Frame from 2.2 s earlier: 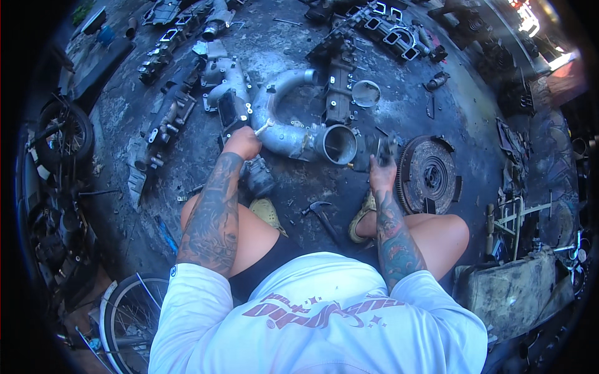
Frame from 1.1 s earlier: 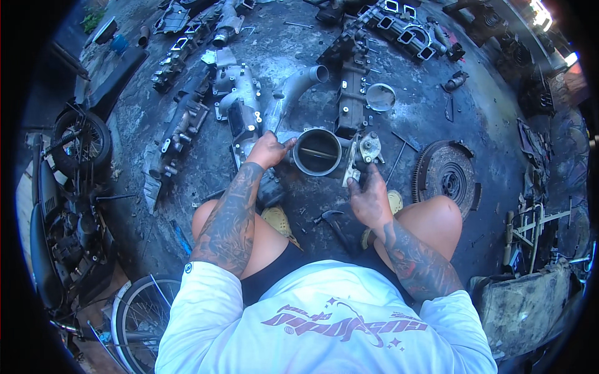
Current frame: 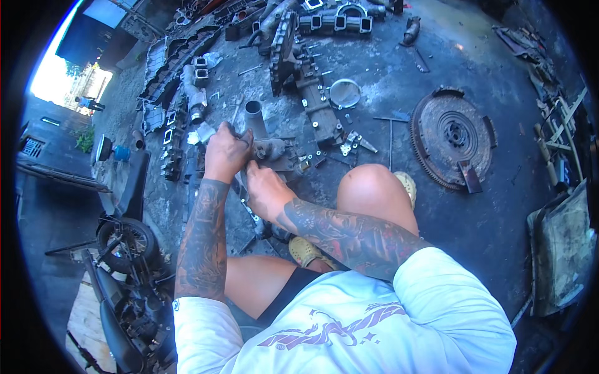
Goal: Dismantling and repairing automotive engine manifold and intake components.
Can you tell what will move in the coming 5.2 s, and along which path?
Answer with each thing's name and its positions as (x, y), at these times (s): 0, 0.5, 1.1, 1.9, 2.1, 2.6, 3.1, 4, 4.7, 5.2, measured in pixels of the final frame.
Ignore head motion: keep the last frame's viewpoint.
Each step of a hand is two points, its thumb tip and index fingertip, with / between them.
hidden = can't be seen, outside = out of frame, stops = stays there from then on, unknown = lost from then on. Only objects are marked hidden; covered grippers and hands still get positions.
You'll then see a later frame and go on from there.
grey intake manifold with curved pipe and throttle body: (268, 152) (266, 151) (237, 176) (248, 193) (248, 191) (249, 183) stops
silver wrench: (233, 121) (233, 104) hidden hidden hidden hidden (289, 158) (235, 207) (212, 230) hidden
left hand: (251, 131)/(232, 132) (238, 122)/(227, 122) (170, 173)/(168, 180) (201, 235)/(204, 240) (194, 233)/(203, 236) (208, 230)/(205, 233) (275, 182)/(277, 171) (410, 153)/(409, 140) (212, 237)/(210, 234) (223, 233)/(223, 233)
right hand: (258, 191)/(255, 170) (247, 180)/(245, 166) (312, 106)/(304, 100) (343, 164)/(343, 155) (359, 173)/(358, 164) (367, 204)/(371, 191) (328, 210)/(323, 192) (348, 177)/(341, 156) (361, 193)/(358, 176) (369, 199)/(364, 183)

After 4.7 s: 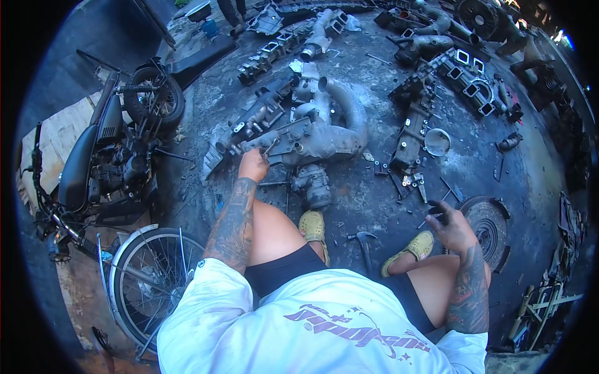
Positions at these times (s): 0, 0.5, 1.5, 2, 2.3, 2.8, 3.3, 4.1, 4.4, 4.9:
silver wrench: (269, 149) hidden hidden hidden hidden (270, 136) (275, 135) (288, 147) (281, 145) (264, 131)
left hand: (264, 154)/(263, 150) (273, 158)/(271, 159) (275, 153)/(273, 148) (282, 156)/(275, 153) (280, 156)/(273, 153) (272, 135)/(274, 135) (280, 138)/(279, 135) (290, 153)/(290, 143) (288, 146)/(286, 141) (274, 130)/(273, 131)
right hand: (429, 221)/(432, 208) (426, 230)/(429, 216) (465, 232)/(463, 221) (447, 238)/(447, 229) stops

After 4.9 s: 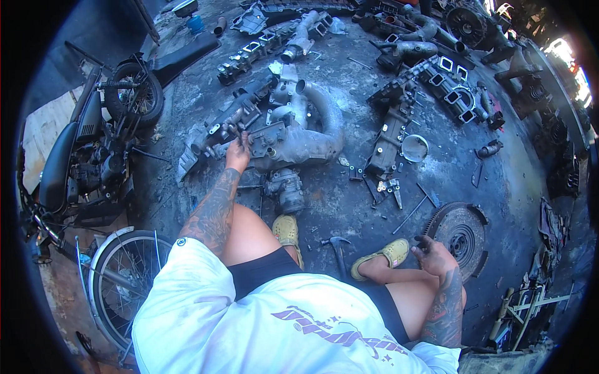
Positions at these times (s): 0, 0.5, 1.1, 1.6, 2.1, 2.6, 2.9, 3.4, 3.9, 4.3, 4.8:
silver wrench: (238, 135) (261, 158) hidden hidden hidden hidden hidden hidden (265, 156) (261, 148) (267, 155)
left hand: (248, 134)/(247, 135) (270, 163)/(267, 155) (269, 182)/(265, 162) (271, 180)/(273, 165) (267, 170)/(267, 159) (262, 171)/(267, 158) (263, 169)/(270, 160) (260, 161)/(265, 155) (268, 153)/(261, 151) (265, 143)/(257, 145) (272, 153)/(262, 149)

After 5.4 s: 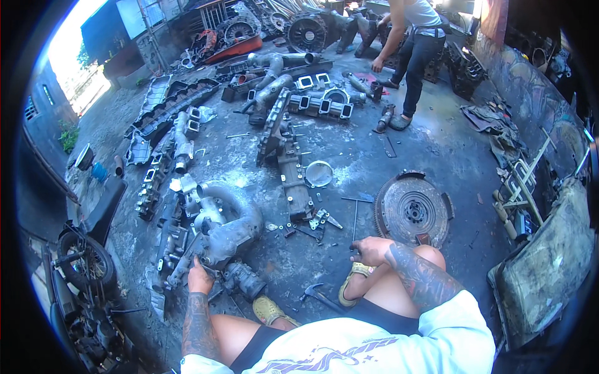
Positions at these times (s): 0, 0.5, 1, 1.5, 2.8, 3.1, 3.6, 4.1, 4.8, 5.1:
silver wrench: hidden hidden hidden (200, 268) (192, 285) (195, 281) (201, 287) (202, 285) (199, 276) (202, 276)
left hand: (213, 274)/(194, 256) (204, 267)/(195, 261) (198, 264)/(194, 259) (184, 262)/(183, 263) (184, 274)/(185, 272) (183, 264)/(186, 265) (192, 264)/(193, 268) (197, 266)/(194, 268) (196, 263)/(190, 262) (196, 262)/(192, 262)
right hand: (353, 259)/(355, 248) (355, 259)/(357, 247) (361, 257)/(363, 245) (362, 258)/(364, 247) (339, 273)/(338, 261) (339, 259)/(338, 245) (348, 263)/(349, 249) unknown

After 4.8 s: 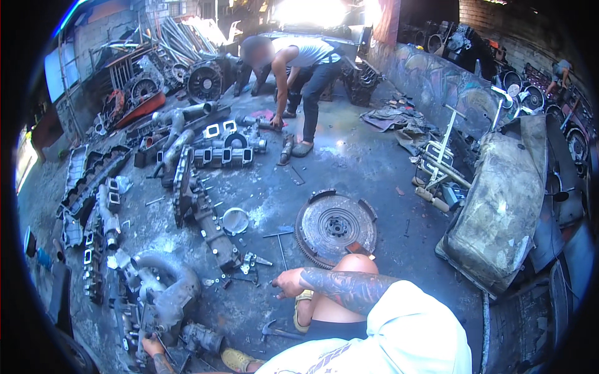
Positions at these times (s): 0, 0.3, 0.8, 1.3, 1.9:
silver wrench: (162, 345) (165, 344) (169, 343) stops
left hand: (154, 334)/(149, 334) (154, 333)/(150, 334) (155, 332)/(150, 336) (156, 332)/(159, 341) (153, 331)/(158, 341)

